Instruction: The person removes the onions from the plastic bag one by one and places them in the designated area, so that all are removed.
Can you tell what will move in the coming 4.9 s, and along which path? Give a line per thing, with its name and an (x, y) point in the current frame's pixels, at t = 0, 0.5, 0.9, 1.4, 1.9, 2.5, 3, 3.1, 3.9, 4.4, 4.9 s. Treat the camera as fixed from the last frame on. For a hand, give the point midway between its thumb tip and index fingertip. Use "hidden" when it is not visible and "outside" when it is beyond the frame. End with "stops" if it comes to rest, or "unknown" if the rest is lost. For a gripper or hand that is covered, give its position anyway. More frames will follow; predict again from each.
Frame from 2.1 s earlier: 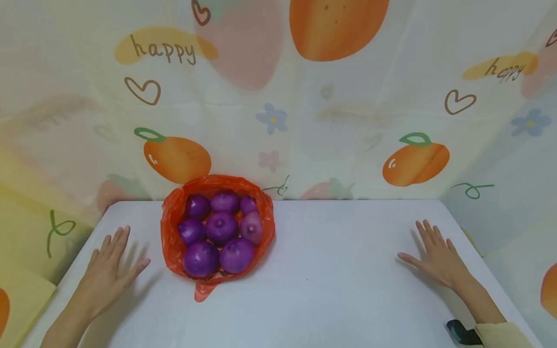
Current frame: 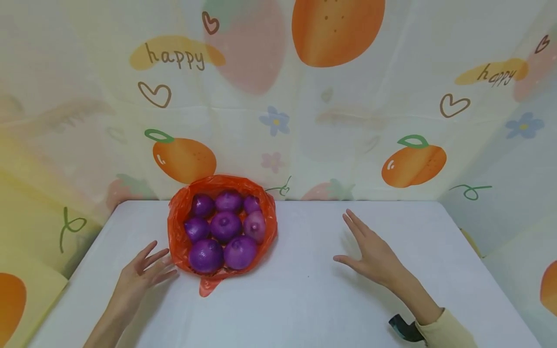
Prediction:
purple onion: (240, 252) (240, 252) (240, 252) (240, 252) (236, 254) (236, 253) (240, 245) (247, 240) (293, 208) (305, 206) (302, 204)
left hand: (158, 247) (161, 249) (168, 251) stops
right hand: (334, 235) (289, 238) (254, 247) (232, 247) (229, 252) (229, 250) (234, 242) (240, 238) (285, 208) (298, 205) (296, 203)

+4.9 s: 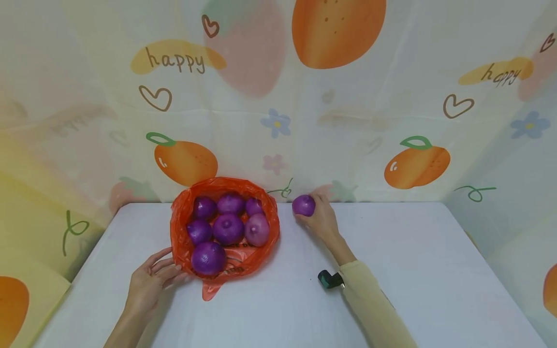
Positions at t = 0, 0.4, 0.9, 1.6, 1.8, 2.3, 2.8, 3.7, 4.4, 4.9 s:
purple onion: (208, 259) (208, 259) (208, 259) (208, 259) (208, 259) (208, 259) (209, 258) (212, 256) (240, 248) (266, 220)
right hand: (298, 205) (292, 204) (292, 200) (261, 209) (250, 213) (217, 248) (206, 256) (208, 253) (231, 248) (257, 221)

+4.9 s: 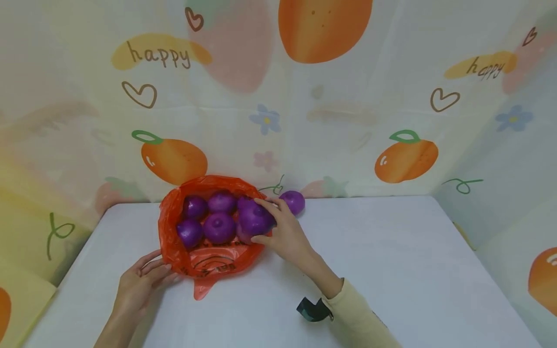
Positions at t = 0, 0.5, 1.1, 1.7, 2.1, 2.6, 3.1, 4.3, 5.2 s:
purple onion: (257, 217) (299, 197) (321, 198) (324, 200) stops
pale purple onion: (246, 231) (246, 231) (246, 231) (246, 231) (246, 231) (246, 231) (246, 231) (236, 229) (260, 218)
right hand: (248, 219) (290, 198) (314, 198) (318, 200) (317, 196) (255, 210) (227, 228) (230, 229) (252, 221)

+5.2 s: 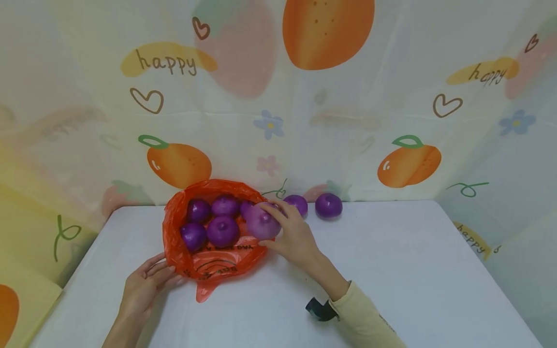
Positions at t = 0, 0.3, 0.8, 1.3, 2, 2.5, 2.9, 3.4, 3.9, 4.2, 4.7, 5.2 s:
pale purple onion: (263, 221) (286, 212) (315, 205) (355, 197) (358, 205) stops
right hand: (255, 224) (277, 215) (306, 207) (347, 197) (353, 205) (348, 200) (321, 199) (250, 220) (225, 227) (218, 226) (214, 227) (217, 222)

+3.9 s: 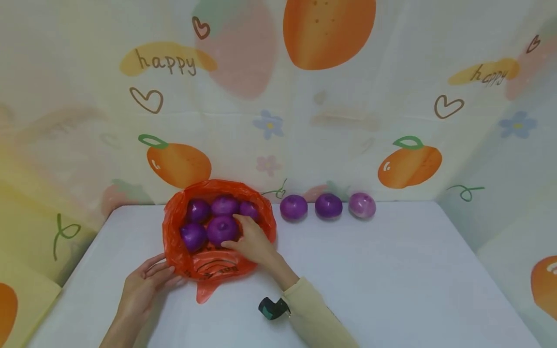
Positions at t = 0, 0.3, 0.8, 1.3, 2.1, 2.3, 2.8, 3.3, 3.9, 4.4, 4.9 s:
purple onion: (223, 231) (222, 229) (220, 230) (223, 225) (256, 216) (268, 214) (294, 210) (320, 211) (351, 206) (381, 199) (392, 204)
right hand: (224, 228) (218, 226) (214, 227) (217, 223) (248, 213) (259, 211) (286, 208) (310, 209) (343, 204) (373, 196) (387, 201)

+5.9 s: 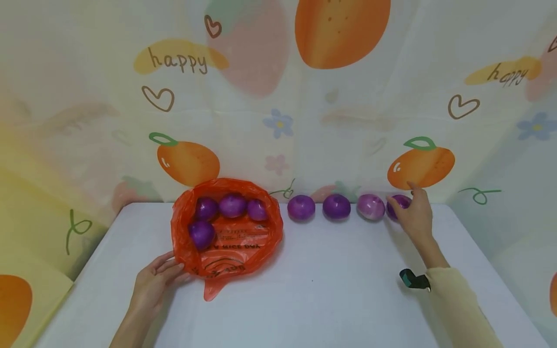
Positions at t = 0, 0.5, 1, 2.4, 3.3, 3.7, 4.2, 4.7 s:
purple onion: (202, 234) (202, 234) (202, 234) (200, 234) (205, 233) (214, 234) (252, 219) (294, 217)
right hand: (391, 191) (331, 193) (277, 204) (193, 234) (202, 234) (210, 235) (246, 222) (287, 220)

